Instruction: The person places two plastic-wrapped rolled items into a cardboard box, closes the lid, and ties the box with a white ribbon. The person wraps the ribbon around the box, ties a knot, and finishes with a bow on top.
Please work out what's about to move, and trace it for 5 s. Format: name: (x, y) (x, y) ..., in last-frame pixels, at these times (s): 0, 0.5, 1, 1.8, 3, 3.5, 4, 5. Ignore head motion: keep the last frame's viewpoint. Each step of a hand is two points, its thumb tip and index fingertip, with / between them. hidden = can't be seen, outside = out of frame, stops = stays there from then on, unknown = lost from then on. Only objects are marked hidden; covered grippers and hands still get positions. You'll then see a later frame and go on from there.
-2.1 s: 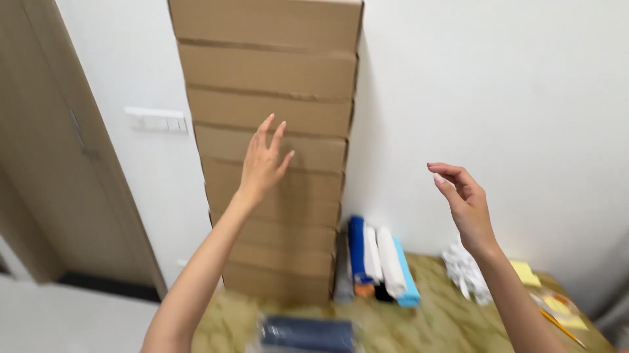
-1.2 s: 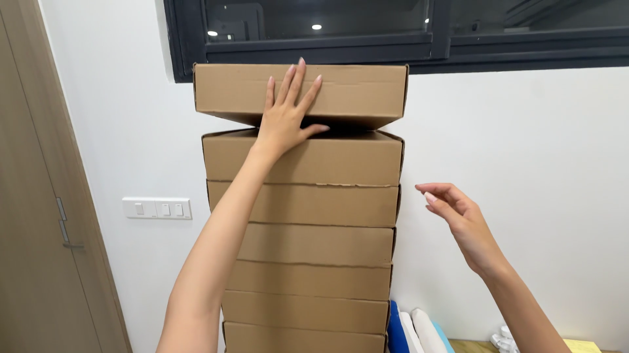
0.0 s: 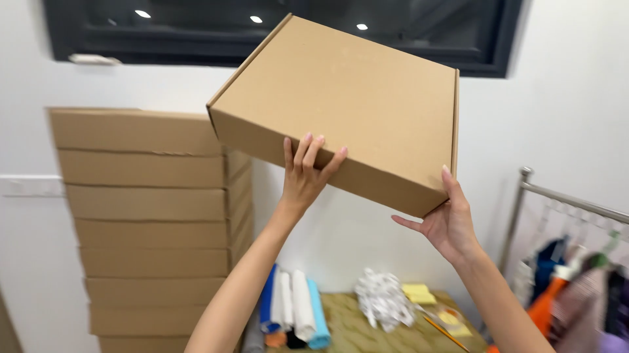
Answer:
brown cardboard box with hinged lid: (342, 113) (400, 209) (382, 319) outside (350, 313) (353, 307) (355, 319) (355, 319)
left hand: (329, 154)/(349, 149) (308, 250)/(326, 237) outside outside (278, 259)/(266, 248) (284, 258)/(270, 252) (274, 300)/(276, 293) outside
right hand: (446, 166)/(420, 173) (503, 265)/(483, 268) (479, 343)/outside outside (377, 240)/(378, 237) (384, 232)/(384, 229) (384, 252)/(379, 249) outside

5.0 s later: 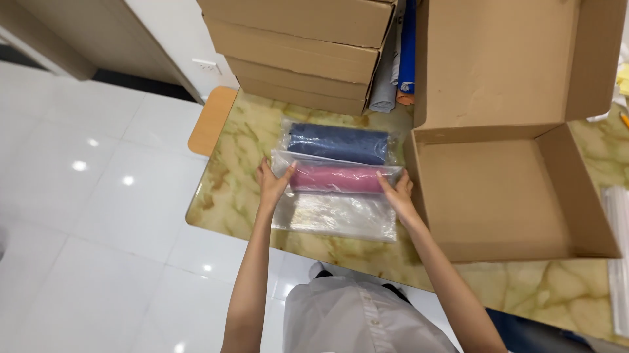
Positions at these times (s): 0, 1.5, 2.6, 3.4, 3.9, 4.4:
brown cardboard box with hinged lid: (501, 137) (501, 137) (501, 137) (505, 113) (497, 108) (510, 109)
pink roll in clear plastic bag: (336, 180) (340, 189) (489, 182) (484, 181) stops
dark blue roll in clear plastic bag: (337, 144) (335, 132) (475, 137) (490, 133) stops
left hand: (296, 163)/(267, 156) (272, 149)/(280, 160) (440, 147)/(412, 151) (434, 108)/(405, 110) (418, 86)/(410, 105) (423, 110)/(414, 118)
right hand: (376, 173)/(404, 170) (402, 143)/(400, 149) (533, 144)/(529, 149) (558, 163)/(562, 154) (556, 160)/(553, 155) outside

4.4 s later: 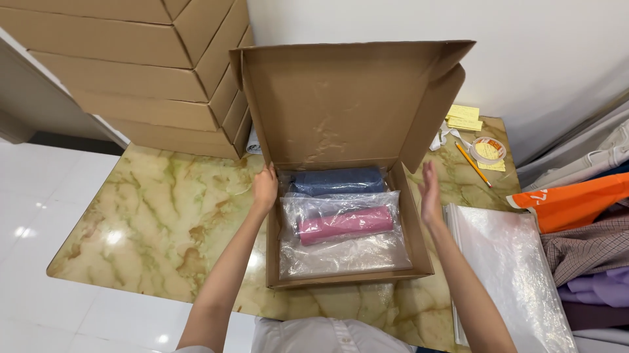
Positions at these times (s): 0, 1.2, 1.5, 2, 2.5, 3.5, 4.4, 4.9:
brown cardboard box with hinged lid: (344, 162) (349, 232) (345, 244) (337, 242) (336, 238) (340, 228) (338, 238) (335, 241)
left hand: (273, 166)/(272, 173) (284, 228)/(271, 209) (275, 249)/(256, 231) (276, 258)/(261, 258) (273, 266)/(264, 275) (264, 278)/(261, 267) (266, 232)/(255, 231) (325, 182)/(317, 172)
right hand: (429, 170)/(431, 161) (420, 234)/(422, 213) (419, 253)/(423, 236) (407, 256)/(410, 262) (414, 258)/(420, 271) (320, 306)/(310, 258) (413, 237)/(410, 240) (397, 185)/(408, 182)

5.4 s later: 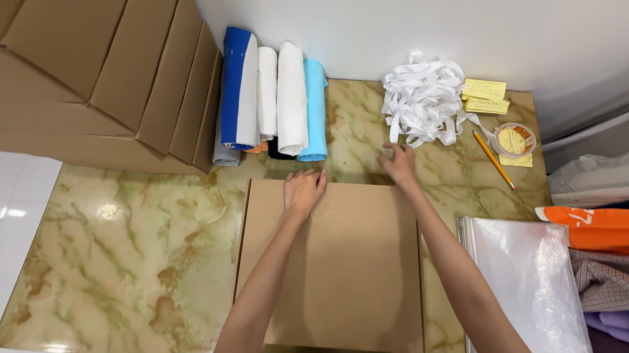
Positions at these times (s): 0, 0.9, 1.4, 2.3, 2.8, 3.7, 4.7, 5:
long white ribbon: (395, 130) (380, 156) (367, 120) (386, 111) (401, 142) (369, 165) (328, 195) (377, 250)
left hand: (325, 173)/(321, 180) (393, 146)/(392, 149) (275, 125)/(283, 129) (298, 111)/(295, 106) (407, 142)/(408, 135) (312, 134)/(325, 130) (218, 169)/(212, 161) (378, 270)/(388, 273)
right hand: (376, 155)/(384, 146) (416, 136)/(396, 141) (474, 88)/(470, 85) (509, 104)/(505, 97) (427, 108)/(412, 106) (496, 123)/(488, 125) (518, 177)/(506, 175) (396, 246)/(384, 232)

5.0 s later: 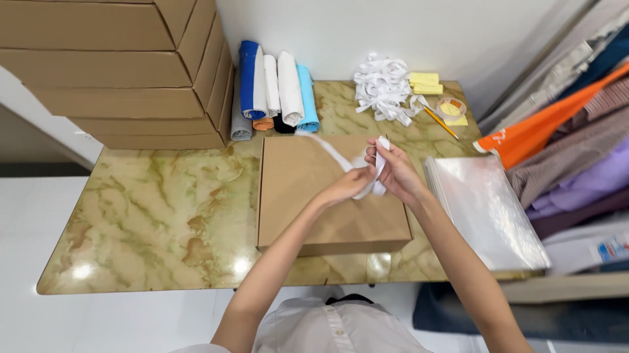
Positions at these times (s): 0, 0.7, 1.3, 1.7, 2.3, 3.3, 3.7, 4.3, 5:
long white ribbon: (370, 182) (327, 249) (413, 345) outside outside outside outside outside outside
left hand: (372, 173)/(378, 180) (314, 242)/(296, 255) (415, 347)/(416, 351) (439, 337)/(441, 338) outside outside outside outside outside
right hand: (380, 143)/(371, 140) (443, 243)/(437, 235) (510, 330)/(505, 326) outside outside outside outside (468, 347)/outside (439, 351)/outside

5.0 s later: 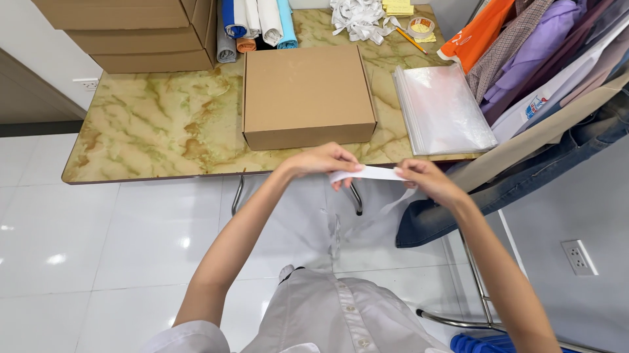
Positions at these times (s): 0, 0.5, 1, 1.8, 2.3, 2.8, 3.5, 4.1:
long white ribbon: (374, 173) (368, 177) (370, 171) (355, 139) (345, 137) (332, 149) (314, 121) (307, 96)
left hand: (358, 169)/(360, 177) (379, 170)/(381, 176) (369, 169)/(369, 174) (291, 140)/(289, 136) (277, 127)/(280, 142) (262, 139)/(258, 158) (241, 124)/(236, 134) (254, 97)/(248, 105)
right hand: (395, 170)/(403, 177) (387, 165)/(385, 173) (393, 174)/(387, 178) (420, 135)/(421, 134) (414, 139)/(401, 139) (404, 134)/(417, 155) (382, 101)/(393, 117) (358, 86)/(375, 95)

